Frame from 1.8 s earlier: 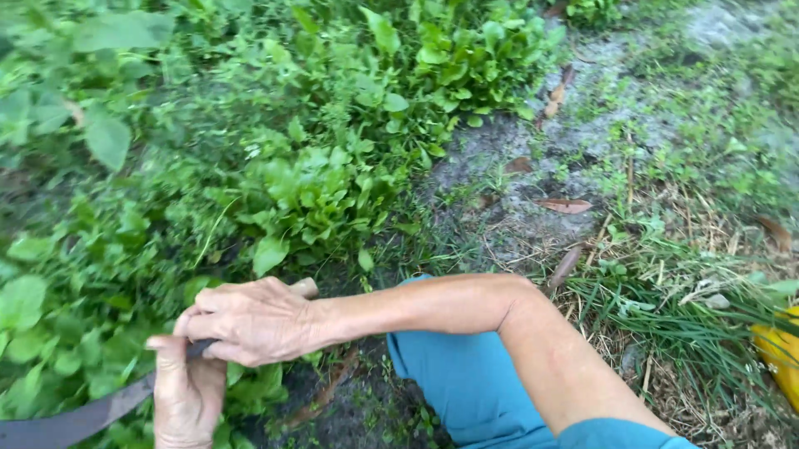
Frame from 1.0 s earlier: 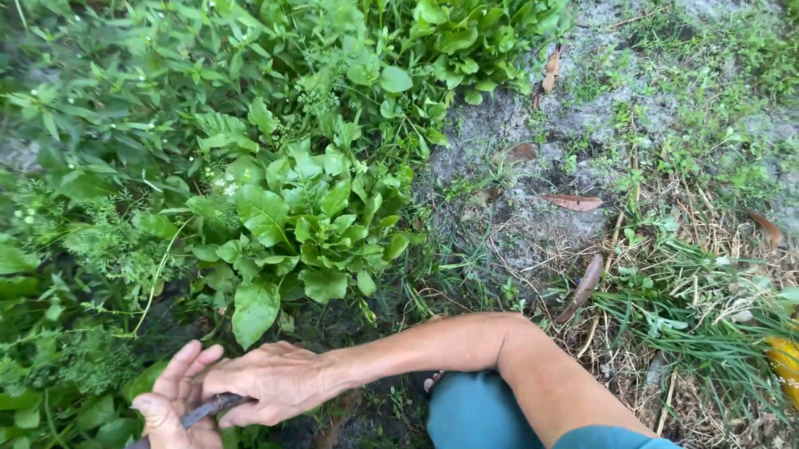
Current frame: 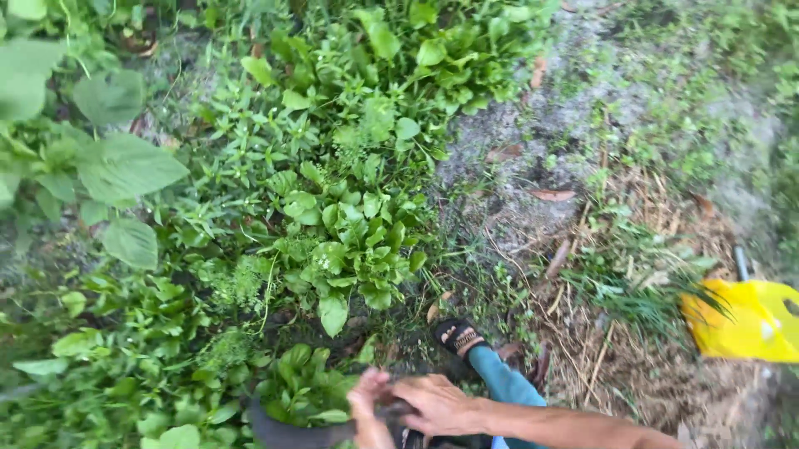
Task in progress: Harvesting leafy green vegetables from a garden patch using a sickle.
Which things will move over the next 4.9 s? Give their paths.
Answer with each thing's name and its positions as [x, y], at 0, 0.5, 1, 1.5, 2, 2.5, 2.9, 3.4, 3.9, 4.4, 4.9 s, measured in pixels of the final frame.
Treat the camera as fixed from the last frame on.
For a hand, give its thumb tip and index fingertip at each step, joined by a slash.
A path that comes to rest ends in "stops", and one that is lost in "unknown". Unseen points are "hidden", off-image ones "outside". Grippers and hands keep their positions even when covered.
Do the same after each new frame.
curved sickle with wooden handle: [327, 435] outside [486, 364] [581, 186] [557, 32] outside outside outside outside outside [394, 13]
left hand: [349, 396]/[378, 373] outside/[477, 431] [528, 337]/[550, 329] [624, 180]/[647, 195] [599, 11]/[624, 28] outside [488, 44]/[486, 50] [488, 60]/[490, 59] [481, 68]/[481, 67] [414, 97]/[411, 96] [353, 132]/[344, 125]
right hand: [404, 418]/[390, 401] outside [610, 410]/[588, 371] [681, 244]/[666, 208] [642, 67]/[628, 50] outside outside outside/[511, 6] [545, 14]/[539, 13] [471, 21]/[472, 25] [422, 46]/[419, 46]

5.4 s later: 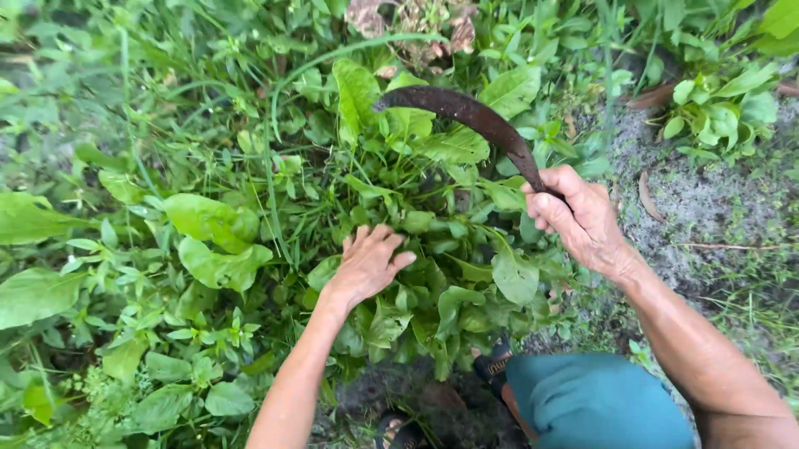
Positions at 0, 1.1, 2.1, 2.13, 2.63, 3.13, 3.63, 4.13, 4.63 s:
curved sickle with wooden handle: [509, 141] [442, 181] [445, 179] [437, 176] [483, 146] [465, 174] [478, 149] [455, 136] [430, 166]
left hand: [411, 255]/[403, 244] [380, 191]/[355, 180] [396, 210]/[380, 190] [401, 214]/[382, 190] [366, 191]/[374, 176] [309, 184]/[288, 164] [303, 170]/[285, 146] [269, 134]/[279, 125] [344, 181]/[335, 177]
right hand: [535, 195]/[524, 190] [484, 215]/[480, 214] [481, 189]/[482, 186] [474, 188]/[476, 184] [510, 178]/[513, 178] [481, 180]/[482, 179] [506, 181]/[510, 183] [491, 168]/[487, 173] [468, 194]/[477, 206]

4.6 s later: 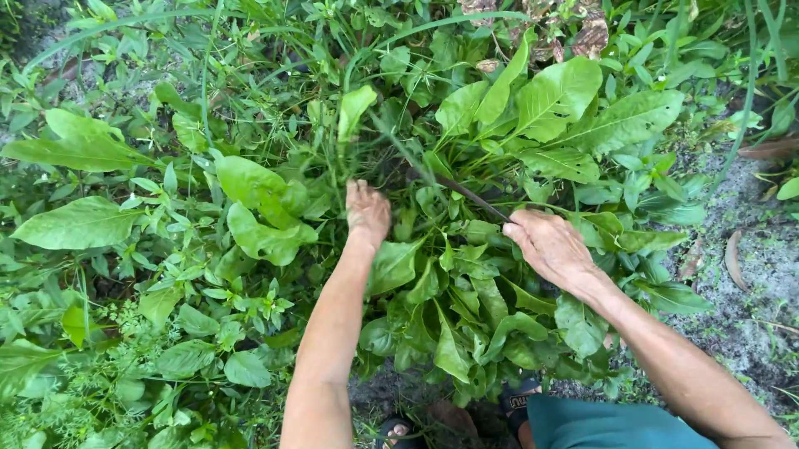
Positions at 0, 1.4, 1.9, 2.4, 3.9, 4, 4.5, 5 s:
curved sickle with wooden handle: [469, 196] [425, 200] [433, 207] [449, 181] [436, 184] [432, 182] [427, 177] [359, 169]
handful of thin leafy weeds: hidden hidden hidden hidden [368, 157] [372, 158] [329, 104] [306, 116]
left hand: [382, 204]/[374, 199] [367, 185]/[369, 179] [390, 180]/[394, 181] [322, 145]/[326, 145] [371, 180]/[371, 176] [374, 182]/[375, 180] [327, 127]/[325, 115] [301, 141]/[295, 126]
right hand: [510, 226]/[519, 238] [443, 231]/[443, 240] [449, 250]/[449, 259] [462, 237]/[457, 248] [449, 232]/[446, 244] [443, 227]/[445, 240] [440, 225]/[438, 234] [375, 201]/[379, 212]

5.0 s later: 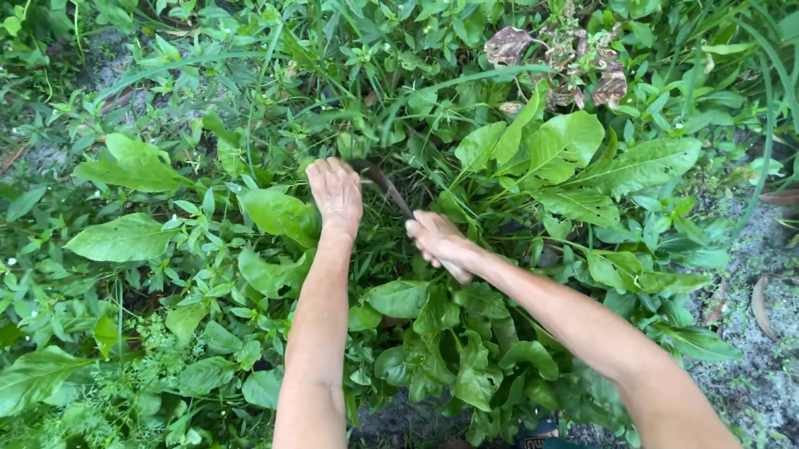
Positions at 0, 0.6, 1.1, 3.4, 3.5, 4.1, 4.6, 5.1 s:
curved sickle with wooden handle: [395, 196] [428, 208] [503, 236] [401, 322] [383, 384] [276, 377] [265, 395] [343, 368]
handful of thin leafy weeds: [347, 147] [325, 151] hidden hidden hidden hidden hidden hidden
tuft of grass blades: hidden hidden hidden [288, 391] [278, 400] [260, 399] [230, 386] [293, 364]
left hand: [341, 169]/[337, 156] [302, 164]/[285, 153] unknown
right hand: [409, 225]/[410, 235] [452, 254]/[449, 260] [506, 300]/[500, 317] outside outside [295, 420]/[302, 427] [294, 429]/[299, 434] [366, 411]/[365, 421]

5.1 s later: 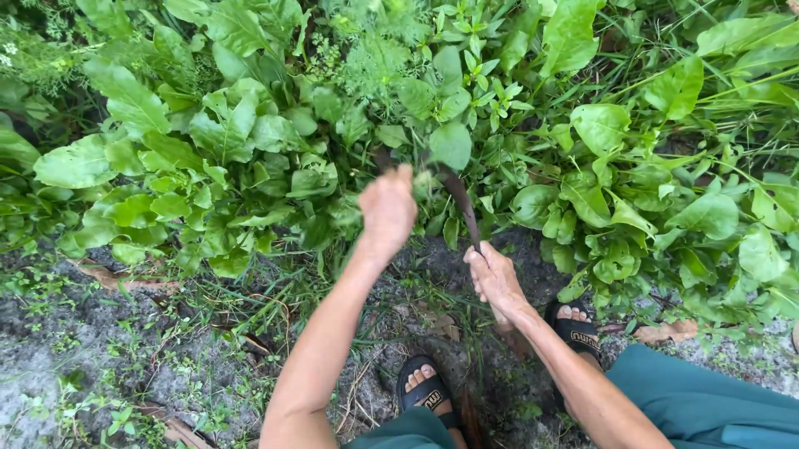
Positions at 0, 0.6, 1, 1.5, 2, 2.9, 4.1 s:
curved sickle with wooden handle: [466, 210] [449, 196] [477, 199] [561, 205] [413, 239] [417, 294] [363, 282]
tuft of grass blades: [419, 185] [363, 214] [421, 183] [459, 196] [335, 254] [334, 284] [289, 281]
left hand: [397, 185]/[398, 165] [400, 184]/[403, 162] [405, 194]/[406, 190] [470, 213]/[471, 214] [361, 254]/[351, 244] [356, 296]/[360, 299] [301, 285]/[306, 293]
right hand: [471, 255]/[464, 262] [449, 227]/[442, 236] [480, 243]/[473, 251] [542, 255]/[535, 263] [435, 280]/[440, 283] [438, 316]/[444, 325] [392, 303]/[398, 310]

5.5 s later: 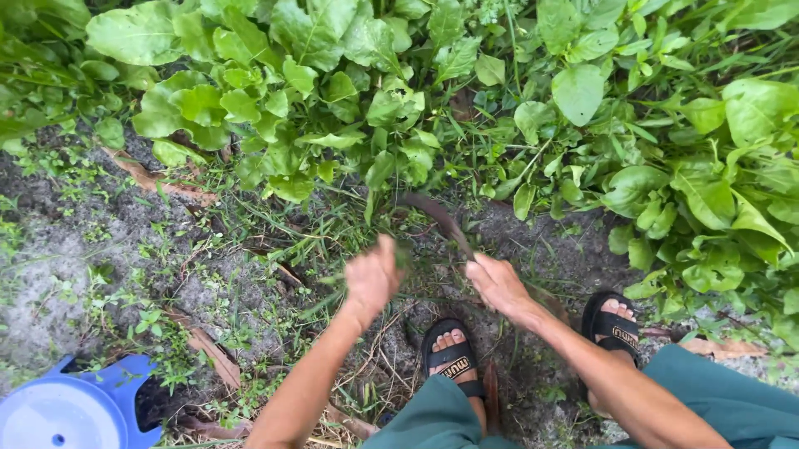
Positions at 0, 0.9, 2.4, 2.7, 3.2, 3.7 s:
curved sickle with wooden handle: [454, 231] [444, 182] [496, 300] [448, 257] [408, 245] [439, 237]
tuft of grass blades: [397, 259] [328, 217] [315, 218] [416, 288] [341, 244] [360, 260]
left hand: [397, 268]/[381, 242] [375, 174]/[373, 146] [320, 222]/[324, 223] [421, 274]/[411, 296] [362, 266]/[339, 246] [381, 285]/[383, 263]
right hand: [467, 269]/[466, 278] [444, 223]/[442, 242] [508, 340]/[506, 342] [465, 292]/[465, 304] [423, 256]/[421, 275] [461, 270]/[461, 278]

